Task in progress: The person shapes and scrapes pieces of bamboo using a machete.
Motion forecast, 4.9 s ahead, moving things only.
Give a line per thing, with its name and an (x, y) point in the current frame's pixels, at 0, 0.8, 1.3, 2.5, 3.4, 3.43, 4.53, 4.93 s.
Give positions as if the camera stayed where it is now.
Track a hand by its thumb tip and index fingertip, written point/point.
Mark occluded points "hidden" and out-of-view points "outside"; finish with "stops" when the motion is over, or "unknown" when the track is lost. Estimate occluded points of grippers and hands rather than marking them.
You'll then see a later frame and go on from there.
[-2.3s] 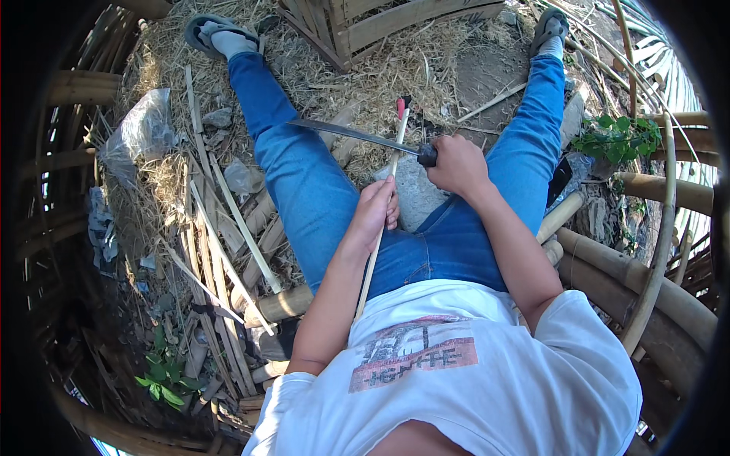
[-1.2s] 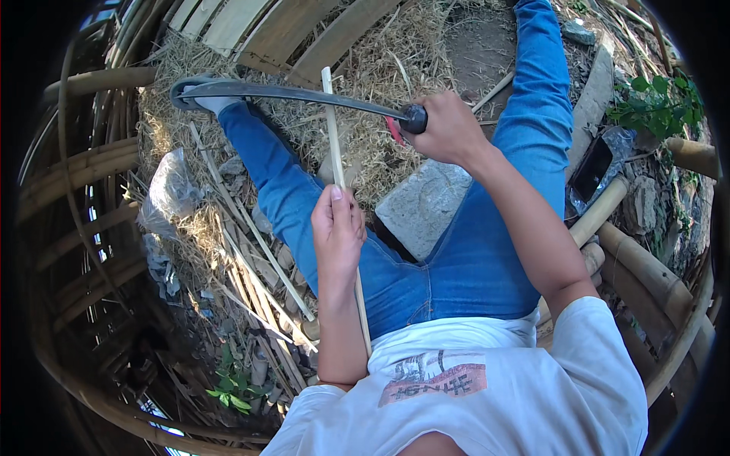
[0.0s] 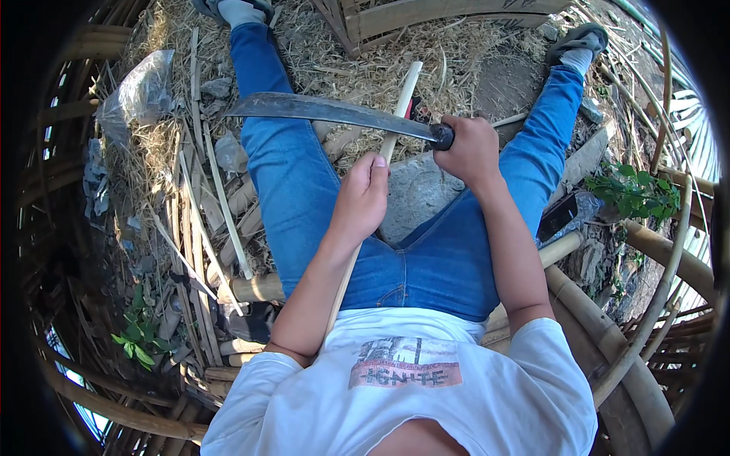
machete with black handle: (342, 113) (370, 94) (384, 87) (366, 93) (391, 72) (390, 73) (423, 73) (383, 72)
pale bamboo strip: (372, 196) (372, 212) (371, 214) (365, 206) (370, 212) (370, 213) (380, 213) (377, 209)
left hand: (378, 158)/(383, 178) (390, 152)/(397, 170) (405, 160)/(399, 170) (385, 155)/(387, 172) (392, 161)/(390, 179) (393, 161)/(391, 179) (406, 170)/(399, 189) (403, 174)/(398, 188)
right hand: (443, 141)/(447, 135) (439, 145)/(442, 140) (451, 132)/(450, 124) (447, 133)/(444, 117) (456, 127)/(454, 112) (458, 128)/(456, 112) (470, 124)/(469, 105) (463, 127)/(461, 108)

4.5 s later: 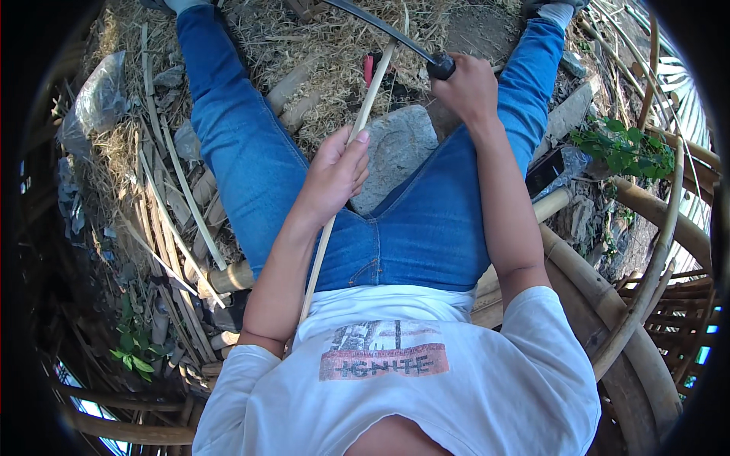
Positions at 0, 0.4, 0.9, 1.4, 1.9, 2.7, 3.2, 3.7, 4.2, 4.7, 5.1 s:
machete with black handle: (382, 26) (338, 30) (314, 69) (315, 63) (313, 73) (369, 26) (351, 22) (381, 26) (397, 27) (291, 103) (295, 91)
right hand: (441, 76)/(438, 57) (432, 80)/(428, 60) (416, 91)/(410, 70) (419, 87)/(414, 69) (419, 89)/(410, 70) (441, 75)/(439, 55) (441, 75)/(439, 56) (447, 74)/(445, 56) (446, 74)/(443, 54) (395, 114)/(383, 92) (402, 102)/(397, 85)

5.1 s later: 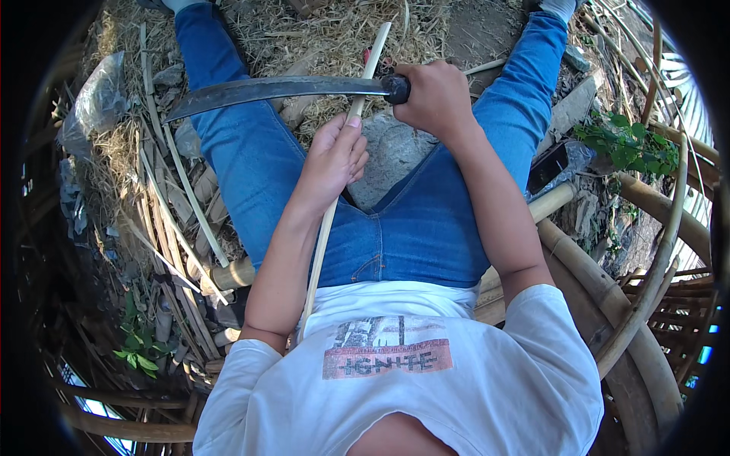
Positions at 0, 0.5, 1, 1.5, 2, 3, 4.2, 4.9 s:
machete with black handle: (294, 87) (302, 77) (338, 35) (306, 63) (295, 86) (324, 46) (304, 63) (315, 52)
left hand: (359, 116)/(358, 139) (356, 123)/(356, 143) (364, 127)/(363, 147) (359, 123)/(359, 136) (358, 124)/(361, 135) (373, 130)/(368, 135) (377, 135)/(369, 138) (381, 143)/(374, 135)
right hand: (403, 95)/(397, 79) (416, 92)/(409, 73) (433, 80)/(424, 59) (410, 91)/(401, 73) (404, 100)/(391, 83) (424, 88)/(416, 69) (412, 93)/(402, 77) (422, 86)/(410, 66)

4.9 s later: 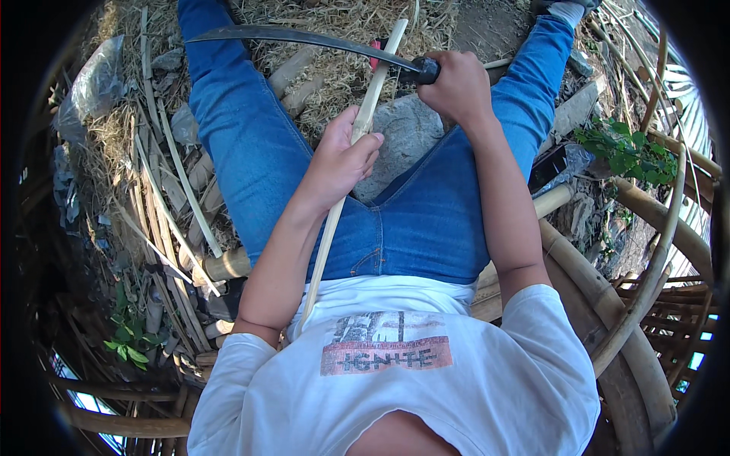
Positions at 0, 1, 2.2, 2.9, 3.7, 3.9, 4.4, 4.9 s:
machete with black handle: (322, 40) (353, 23) (321, 59) (323, 56) (319, 70) (366, 17) (348, 32) (326, 60)
left hand: (386, 135)/(380, 127) (396, 146)/(389, 139) (385, 133)/(374, 132) (391, 129)/(384, 137) (379, 130)/(380, 137) (389, 135)/(390, 139) (384, 127)/(385, 135) (377, 128)/(377, 137)
right hand: (428, 80)/(418, 59) (441, 76)/(436, 58) (428, 87)/(418, 64) (428, 86)/(420, 64) (425, 90)/(417, 66) (454, 69)/(452, 48) (443, 77)/(438, 54) (432, 84)/(422, 64)

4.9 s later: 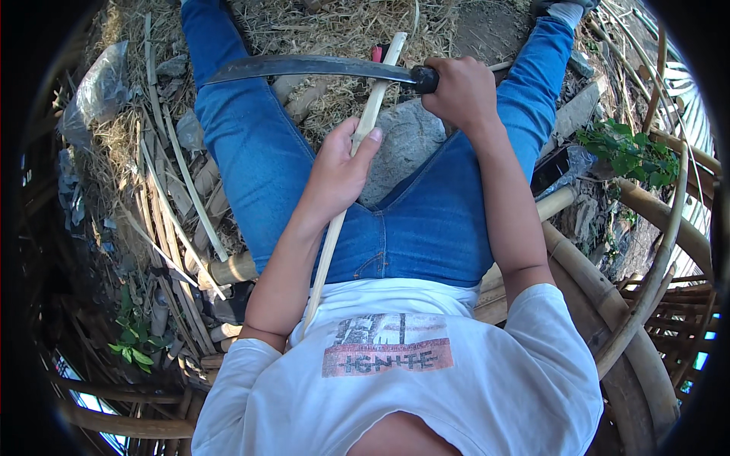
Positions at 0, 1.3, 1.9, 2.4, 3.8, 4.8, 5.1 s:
machete with black handle: (328, 66) (398, 23) (372, 23) (363, 27) (346, 46) (329, 77) (343, 62)
left hand: (380, 133)/(380, 142) (391, 135)/(390, 140) (390, 136)/(388, 140) (390, 139)/(391, 140) (388, 140)/(388, 139) (391, 148)/(390, 140) (395, 152)/(389, 150)
right hand: (433, 89)/(424, 69) (461, 75)/(462, 58) (461, 74)/(460, 54) (454, 79)/(452, 56) (445, 82)/(443, 67) (428, 97)/(423, 81) (437, 91)/(434, 75)

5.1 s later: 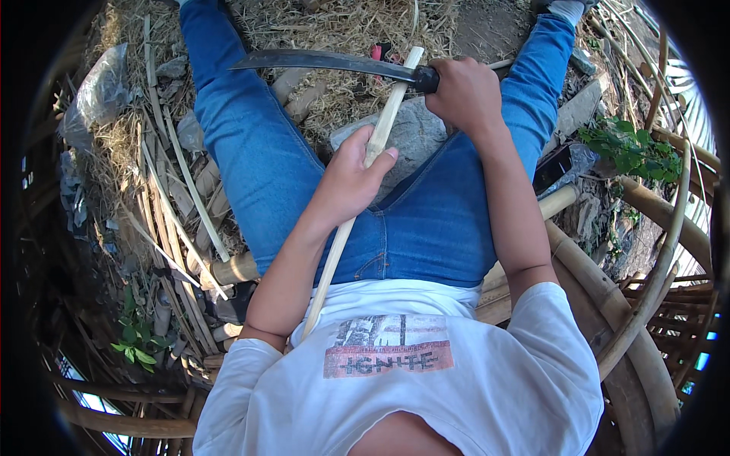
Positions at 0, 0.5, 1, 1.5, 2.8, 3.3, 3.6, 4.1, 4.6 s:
machete with black handle: (342, 62) (329, 77) (316, 95) (336, 48) (315, 51) (306, 85) (311, 65) (329, 55) (318, 66)
pale bamboo strip: (359, 190) (355, 189) (349, 188) (352, 184) (342, 177) stops
left hand: (395, 152)/(389, 149) (393, 147)/(392, 141) (386, 144)/(385, 138) (389, 148)/(384, 139) (380, 133)/(368, 132) stops
right hand: (437, 90)/(435, 74) (430, 96)/(423, 78) (412, 109)/(411, 94) (435, 87)/(428, 66) (424, 89)/(419, 76) (416, 98)/(410, 85) (419, 96)/(413, 84) (427, 93)/(426, 83) (419, 95)/(417, 90)

